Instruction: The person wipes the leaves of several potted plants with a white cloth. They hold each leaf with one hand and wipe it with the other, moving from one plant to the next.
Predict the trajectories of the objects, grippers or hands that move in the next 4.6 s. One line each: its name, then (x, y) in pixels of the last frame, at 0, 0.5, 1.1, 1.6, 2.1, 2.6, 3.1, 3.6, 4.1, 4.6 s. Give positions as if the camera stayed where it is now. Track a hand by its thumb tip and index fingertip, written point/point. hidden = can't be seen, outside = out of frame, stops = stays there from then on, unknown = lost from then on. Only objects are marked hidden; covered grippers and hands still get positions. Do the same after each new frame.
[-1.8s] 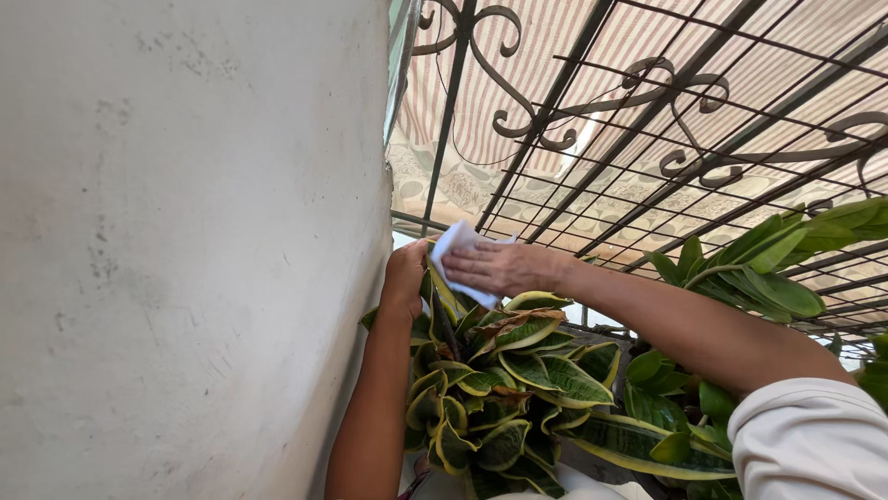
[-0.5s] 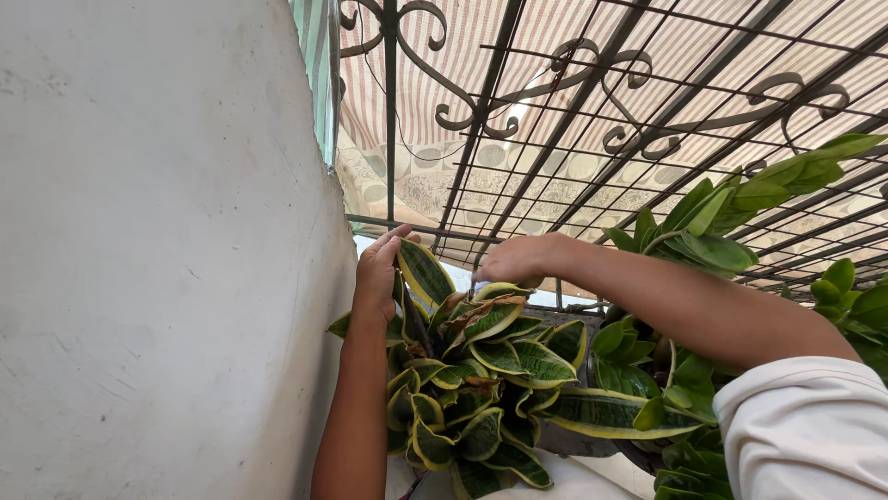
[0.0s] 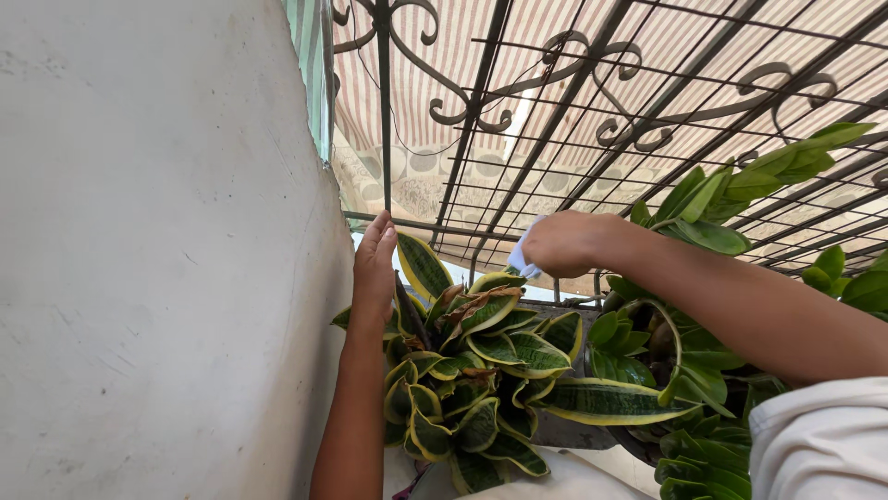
white cloth: (523, 254) (518, 219) (386, 257) (377, 290) (389, 316) (364, 301) (378, 316) (372, 308) (369, 317) (383, 311)
left hand: (391, 230)/(387, 212) (345, 250)/(347, 222) (390, 293)/(362, 262) (361, 295)/(355, 262) (330, 288)/(342, 261) (301, 308)/(341, 261) (302, 315)/(333, 265) (305, 316)/(332, 267) (304, 317)/(329, 268) (318, 313)/(341, 268)
right hand: (557, 261)/(558, 265) (563, 234)/(516, 238) (397, 276)/(381, 253) (403, 330)/(368, 286) (411, 354)/(392, 327) (367, 322)/(346, 293) (403, 355)/(373, 310) (380, 334)/(362, 323) (392, 346)/(360, 305) (392, 340)/(391, 336)

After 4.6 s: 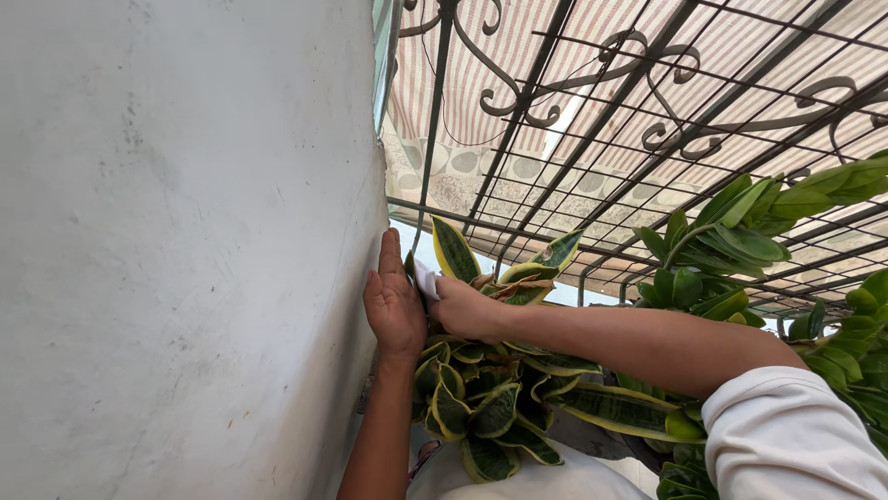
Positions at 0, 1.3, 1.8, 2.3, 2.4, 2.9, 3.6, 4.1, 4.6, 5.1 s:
white cloth: (426, 281) (591, 191) (563, 251) (551, 253) (549, 253) (568, 252) (550, 256) (560, 243) (525, 225) (389, 224)
left hand: (371, 272)/(394, 232) (558, 294)/(521, 233) (539, 268)/(513, 226) (534, 273)/(510, 226) (534, 274)/(509, 227) (539, 273)/(509, 228) (541, 272)/(510, 226) (437, 361)/(414, 269) (339, 316)/(341, 274) (325, 309)/(347, 277)
right hand: (432, 309)/(430, 306) (606, 221)/(590, 161) (592, 278)/(556, 246) (573, 271)/(561, 268) (570, 270)/(555, 268) (588, 269)/(573, 270) (570, 273)/(562, 273) (578, 261)/(584, 265) (555, 230)/(535, 226) (408, 227)/(401, 214)

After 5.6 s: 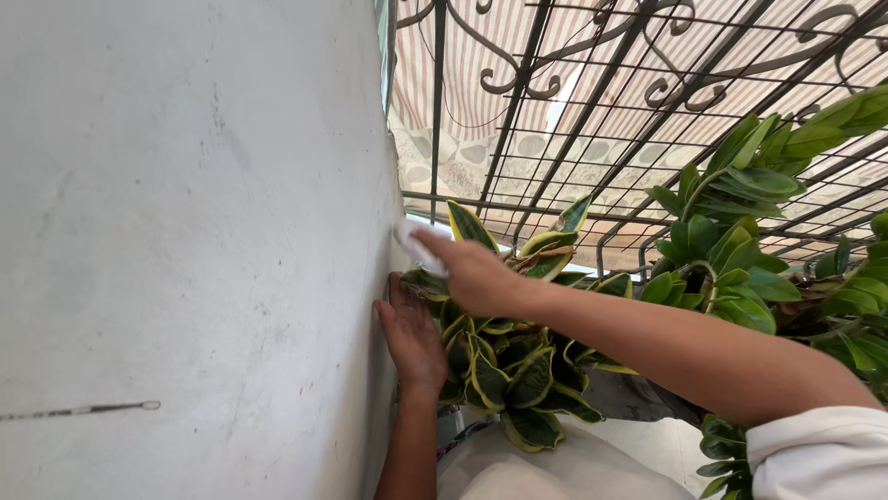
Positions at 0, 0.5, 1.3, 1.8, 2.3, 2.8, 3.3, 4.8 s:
white cloth: (420, 244) (418, 283) (409, 287) (425, 286) (421, 278) (623, 317) (665, 464) outside
left hand: (375, 301)/(402, 266) (367, 309)/(397, 264) (371, 308)/(403, 270) (369, 315)/(396, 269) (382, 308)/(397, 264) (389, 354)/(388, 286) (438, 373)/(450, 288) outside/(734, 447)
right hand: (455, 273)/(419, 232) (453, 310)/(428, 301) (445, 323)/(399, 281) (448, 308)/(436, 303) (439, 295)/(426, 290) (671, 364)/(651, 331) (648, 451)/(636, 417) outside

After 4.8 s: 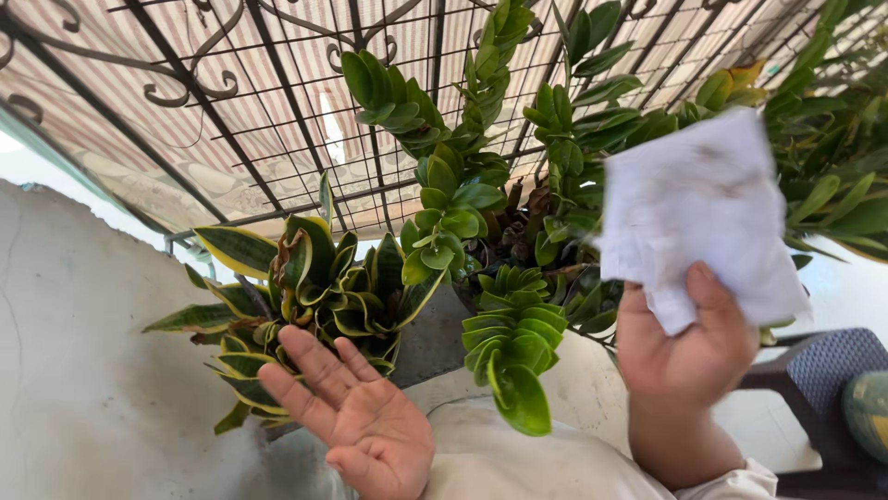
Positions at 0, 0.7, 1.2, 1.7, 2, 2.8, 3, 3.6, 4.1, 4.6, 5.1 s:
white cloth: (697, 222) (505, 383) (564, 299) (502, 357) (509, 409) (553, 369) (600, 284) (492, 426) (502, 453) (623, 267) (505, 377)
left hand: (327, 454)/(269, 369) (530, 471)/(396, 417) (495, 409)/(402, 379) (501, 439)/(395, 380) (480, 442)/(405, 365) (456, 449)/(407, 371) (458, 440)/(409, 363) (441, 429)/(391, 354) (434, 445)/(400, 350) (434, 427)/(403, 353) (411, 412)/(379, 375)
right hand: (704, 280)/(747, 228) (533, 420)/(510, 378) (585, 320)/(572, 281) (546, 383)/(512, 329) (534, 452)/(497, 410) (574, 380)/(551, 359) (596, 328)/(610, 307) (521, 445)/(480, 411) (540, 491)/(493, 450) (652, 305)/(648, 272) (543, 420)/(499, 364)

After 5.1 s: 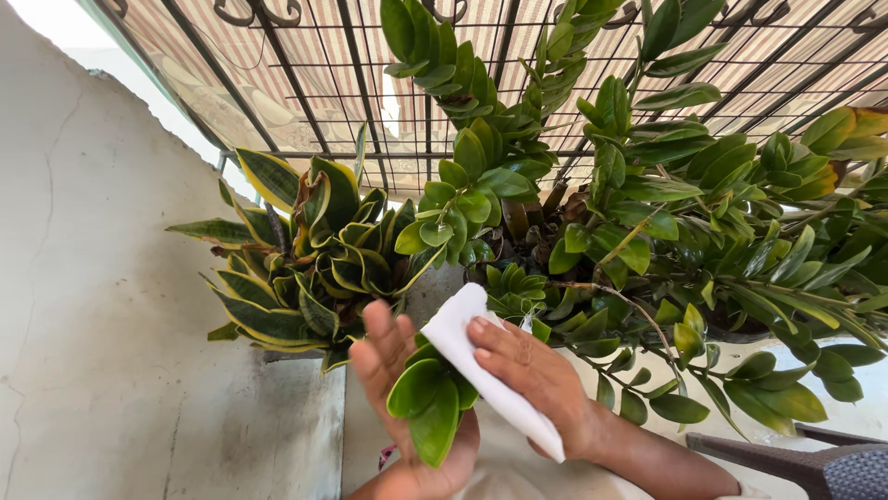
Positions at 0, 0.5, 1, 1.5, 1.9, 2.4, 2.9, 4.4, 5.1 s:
white cloth: (486, 364) (451, 394) (539, 345) (508, 314) (464, 368) (481, 391) (609, 340) (464, 370) (569, 340)
left hand: (386, 369)/(373, 328) (430, 407)/(352, 333) (391, 398)/(361, 320) (406, 395)/(375, 311) (424, 396)/(386, 311) (417, 398)/(391, 309) (442, 460)/(379, 324) (461, 459)/(409, 345) (411, 401)/(363, 315)
right hand: (510, 419)/(483, 350) (480, 445)/(444, 391) (565, 359)/(548, 326) (528, 355)/(520, 296) (476, 428)/(463, 348) (504, 415)/(494, 368) (621, 372)/(622, 323) (475, 430)/(474, 359) (618, 375)/(583, 323)

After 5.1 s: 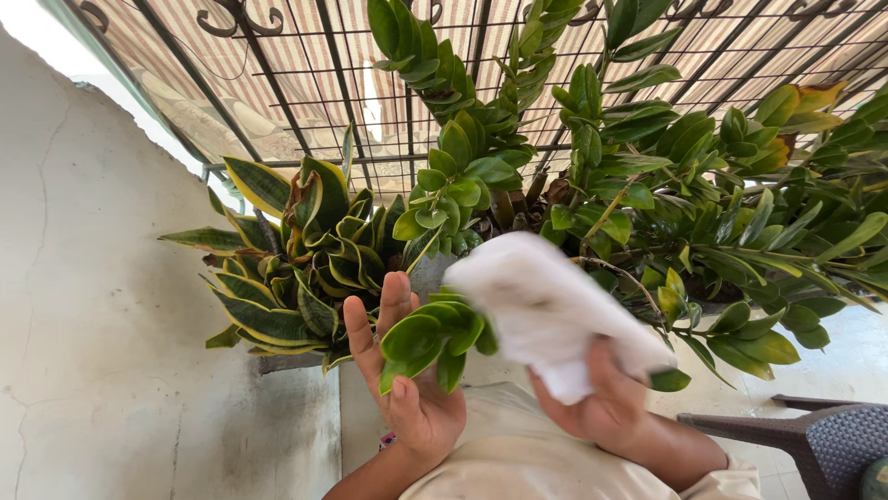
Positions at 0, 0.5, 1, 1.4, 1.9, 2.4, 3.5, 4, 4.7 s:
white cloth: (552, 312) (450, 376) (458, 393) (458, 425) (601, 335) (459, 359) (566, 357) (457, 385) (541, 395)
left hand: (402, 376)/(350, 301) (438, 400)/(369, 305) (382, 433)/(374, 303) (377, 439)/(373, 312) (429, 375)/(382, 295) (437, 397)/(395, 304) (405, 403)/(373, 308) (448, 416)/(392, 322) (389, 457)/(352, 346)
right hand: (599, 340)/(564, 296) (486, 416)/(474, 369) (484, 428)/(448, 379) (499, 472)/(451, 425) (600, 398)/(565, 336) (477, 404)/(460, 352) (632, 385)/(576, 342) (490, 417)/(459, 382) (588, 407)/(531, 382)

